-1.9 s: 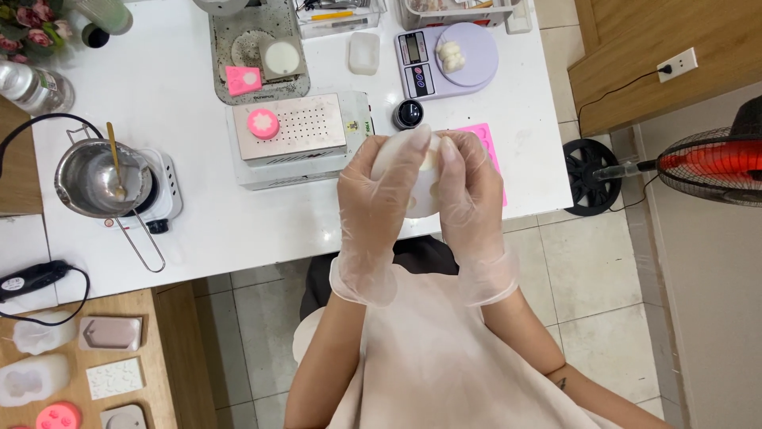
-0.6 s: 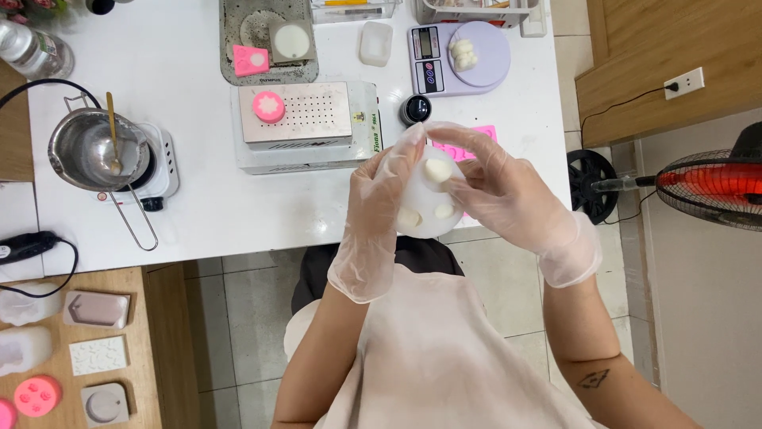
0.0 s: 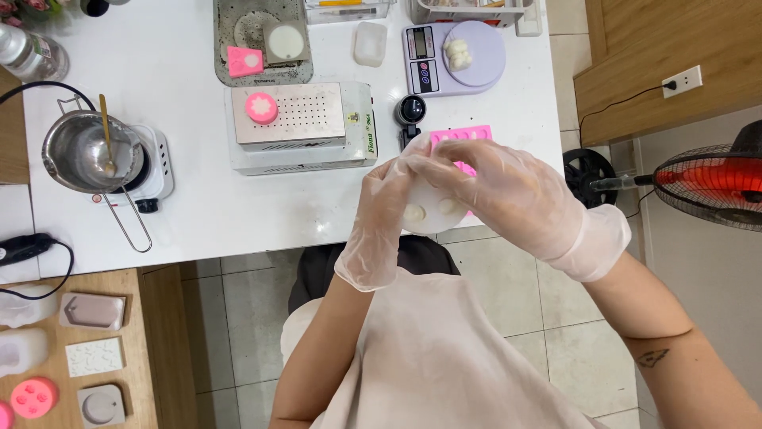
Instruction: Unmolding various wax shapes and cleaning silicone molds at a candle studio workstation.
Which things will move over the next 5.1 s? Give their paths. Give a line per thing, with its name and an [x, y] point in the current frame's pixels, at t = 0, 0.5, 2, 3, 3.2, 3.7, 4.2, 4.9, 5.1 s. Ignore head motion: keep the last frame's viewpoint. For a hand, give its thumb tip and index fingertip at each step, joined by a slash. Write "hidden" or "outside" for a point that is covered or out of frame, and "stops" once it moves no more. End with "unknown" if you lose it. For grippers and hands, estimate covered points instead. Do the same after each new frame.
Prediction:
round white silicone mold: [431, 195] [443, 187] [392, 151] [374, 155] [363, 160] [366, 171] [364, 177] [365, 174] [372, 171]
small white wax figure: [458, 163] [480, 150] [470, 66] [460, 74] stops
small white wax figure: [446, 206] [452, 201] hidden hidden hidden [370, 154] [366, 159] [368, 155] [382, 154]
small white wax figure: [413, 213] [426, 208] hidden hidden hidden hidden [365, 203] [366, 199] [377, 197]
left hand: [414, 157]/[427, 167] [438, 143]/[435, 159] [369, 137]/[366, 149] [361, 131]/[357, 140] [358, 135]/[342, 129] [366, 150]/[357, 146] [338, 150]/[349, 155] [341, 143]/[352, 156] [363, 144]/[364, 152]
right hand: [463, 189]/[422, 158] [466, 161]/[489, 133] [459, 64]/[475, 52] [415, 132]/[401, 129] [394, 147]/[390, 137] [384, 140]/[378, 140] [388, 137]/[375, 145] [391, 133]/[379, 147] [400, 129]/[387, 143]

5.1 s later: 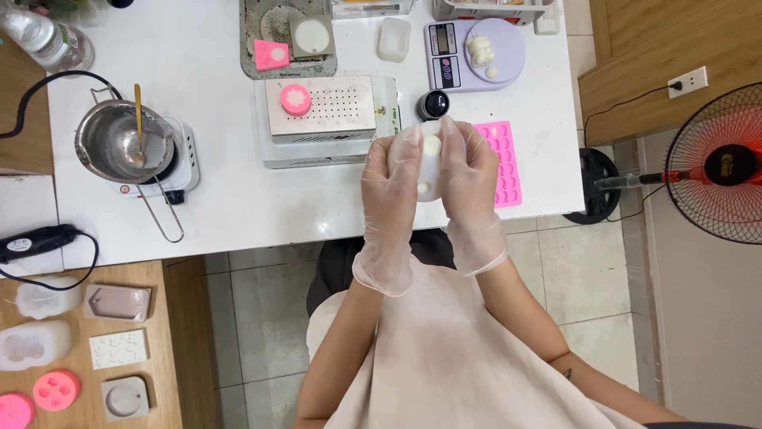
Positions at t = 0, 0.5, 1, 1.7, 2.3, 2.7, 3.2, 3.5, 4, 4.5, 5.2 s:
round white silicone mold: [420, 162] [423, 156] [428, 150] [422, 153] [425, 156] [419, 166] [430, 179] [438, 185] [445, 181] [441, 182] [412, 184]
small white wax figure: [431, 145] [430, 138] [434, 127] [431, 133] [431, 136] [428, 148] [440, 163] [454, 150] [480, 126] [496, 122] [511, 66]
small white wax figure: hidden hidden hidden hidden [444, 163] [435, 180] [445, 193] [451, 195] [457, 190] [453, 192] [424, 190]
left hand: [416, 136]/[412, 143] [411, 132]/[411, 140] [402, 119]/[414, 127] [408, 125]/[409, 130] [408, 128]/[410, 135] [403, 128]/[405, 138] [421, 149]/[419, 154] [427, 171]/[423, 163] [450, 149]/[437, 158] [444, 149]/[436, 161] [410, 155]/[409, 167]
right hand: [449, 122]/[434, 135] [457, 118]/[438, 127] [461, 112]/[444, 123] [452, 119]/[440, 119] [454, 122]/[443, 120] [447, 152]/[429, 113] [455, 175]/[419, 152] [450, 175]/[432, 170] [480, 140]/[485, 109] [477, 136]/[497, 113] [501, 71]/[507, 61]

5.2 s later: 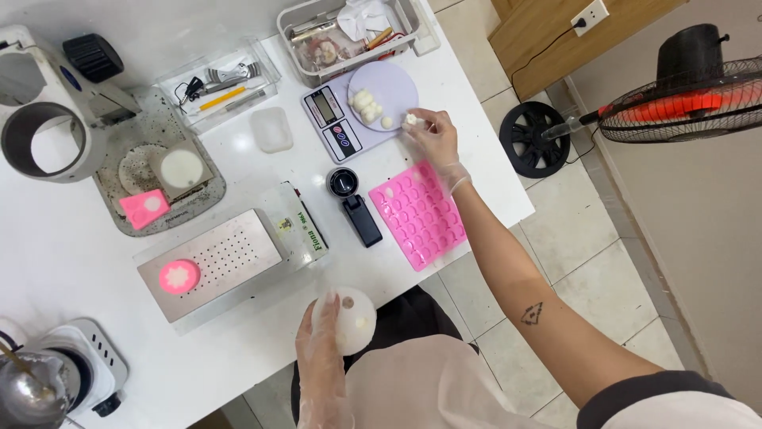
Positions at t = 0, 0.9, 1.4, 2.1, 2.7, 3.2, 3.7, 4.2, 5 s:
round white silicone mold: [344, 321] [334, 295] [300, 317] [326, 337] [318, 374] [316, 375] [310, 381] [320, 375] [363, 332]
small white wax figure: [360, 322] [351, 290] [311, 298] [322, 326] [318, 362] [322, 362] [319, 368] [326, 362] [350, 359]
small white wax figure: hidden hidden [323, 323] hidden hidden hidden [344, 396] [344, 393] [376, 341]
left hand: [330, 296]/[338, 293] [310, 288]/[321, 278] [284, 325]/[280, 316] [305, 336]/[296, 317] [286, 353]/[299, 348] [284, 361]/[296, 350] [290, 365]/[297, 362] [281, 338]/[301, 342] [348, 306]/[350, 302]
right hand: [404, 128]/[406, 114] [441, 155]/[443, 138] [355, 276]/[333, 262] [338, 305]/[324, 295] [337, 347]/[324, 332] [344, 335]/[326, 328] [341, 347]/[322, 328] [347, 369]/[307, 329] [350, 363]/[340, 354]

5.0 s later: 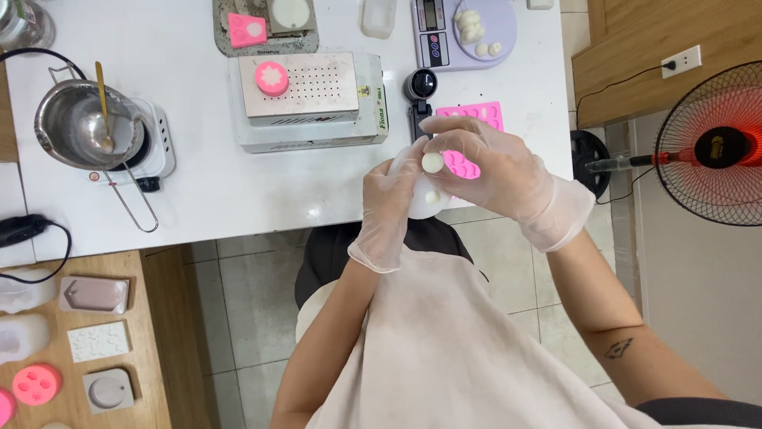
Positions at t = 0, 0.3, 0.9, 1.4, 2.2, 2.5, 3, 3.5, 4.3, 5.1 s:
round white silicone mold: [423, 185] [418, 178] [412, 183] [416, 177] [463, 197] [462, 218] [441, 222] [443, 219] [440, 177] [410, 148]
small white wax figure: [432, 162] [479, 138] [504, 100] [546, 67] [515, 103] [483, 123] [466, 132] [468, 131] [507, 115] [518, 31]
small white wax figure: [431, 197] [430, 187] [424, 193] [428, 189] [464, 222] [467, 244] [435, 247] [435, 242] [458, 190] [424, 156]
left hand: [425, 148]/[417, 161] [427, 137]/[404, 152] [425, 147]/[410, 166] [430, 148]/[412, 165] [496, 183]/[480, 97] [497, 210]/[476, 118] [465, 204]/[463, 138] [459, 186]/[465, 142] [435, 151]/[429, 119] [402, 128]/[400, 121]
right hand: [428, 170]/[429, 151] [473, 154]/[471, 129] [520, 98]/[492, 105] [564, 74]/[537, 68] [494, 115]/[517, 87] [472, 139]/[488, 112] [451, 157]/[463, 119] [455, 153]/[478, 100] [486, 110]/[523, 88] [507, 43]/[520, 25]

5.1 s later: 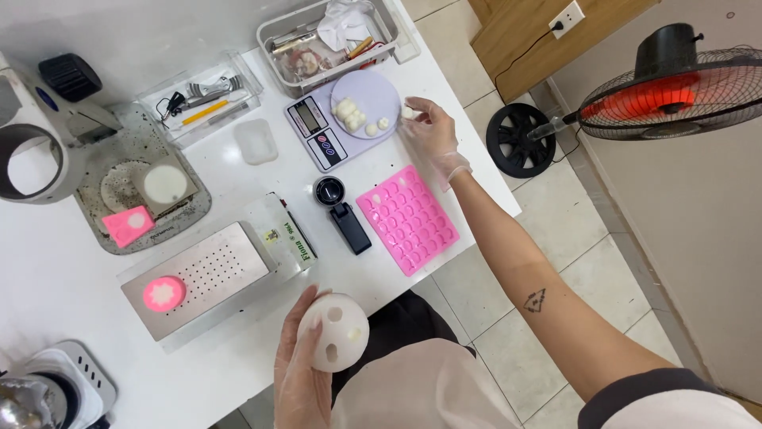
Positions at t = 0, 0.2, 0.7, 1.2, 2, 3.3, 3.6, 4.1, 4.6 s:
round white silicone mold: [333, 332] [333, 320] [344, 320] [325, 304] outside outside outside outside [315, 417]
small white wax figure: [408, 112] [393, 112] stops
small white wax figure: [352, 334] [351, 321] [362, 323] [351, 352] outside [319, 419] [324, 420] [308, 422] [305, 393]
left hand: [315, 325]/[315, 294] [317, 311]/[316, 283] [328, 308]/[326, 282] [306, 314]/[276, 296] outside/[277, 410] [266, 415]/[295, 389] [267, 427]/[297, 403] [256, 423]/[292, 416] [259, 381]/[285, 395]
right hand: [402, 125]/[408, 102] [391, 123]/[392, 99] [395, 128]/[399, 97] [374, 267]/[329, 260] outside/[308, 372] [345, 412]/[341, 421] [349, 397]/[352, 422] [316, 414]/[326, 420] [325, 408]/[304, 367]

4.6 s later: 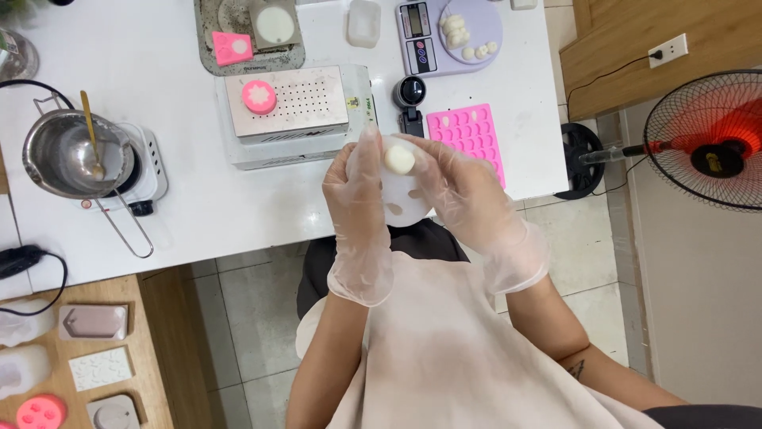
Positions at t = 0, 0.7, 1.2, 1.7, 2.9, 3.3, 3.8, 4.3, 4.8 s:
round white silicone mold: [399, 182] [419, 201] [420, 202] [430, 204] [444, 184] [437, 143] [424, 128] [406, 130] [403, 113]
small white wax figure: [399, 158] [422, 184] [427, 182] [446, 168] [474, 133] [540, 54] [507, 35] [490, 21] [490, 27]
left hand: [369, 133]/[377, 161] [398, 160]/[402, 182] [411, 156]/[410, 183] [423, 152]/[419, 180] [434, 147]/[429, 160] [420, 124]/[423, 129] [402, 110]/[411, 124] [384, 111]/[394, 122] [381, 110]/[382, 115]
right hand: [420, 162]/[402, 142] [436, 190]/[410, 170] [434, 186]/[424, 176] [432, 187]/[451, 159] [484, 138]/[460, 131] [541, 64]/[532, 54] [508, 40]/[504, 39] [491, 27]/[489, 19] [521, 28]/[516, 22]

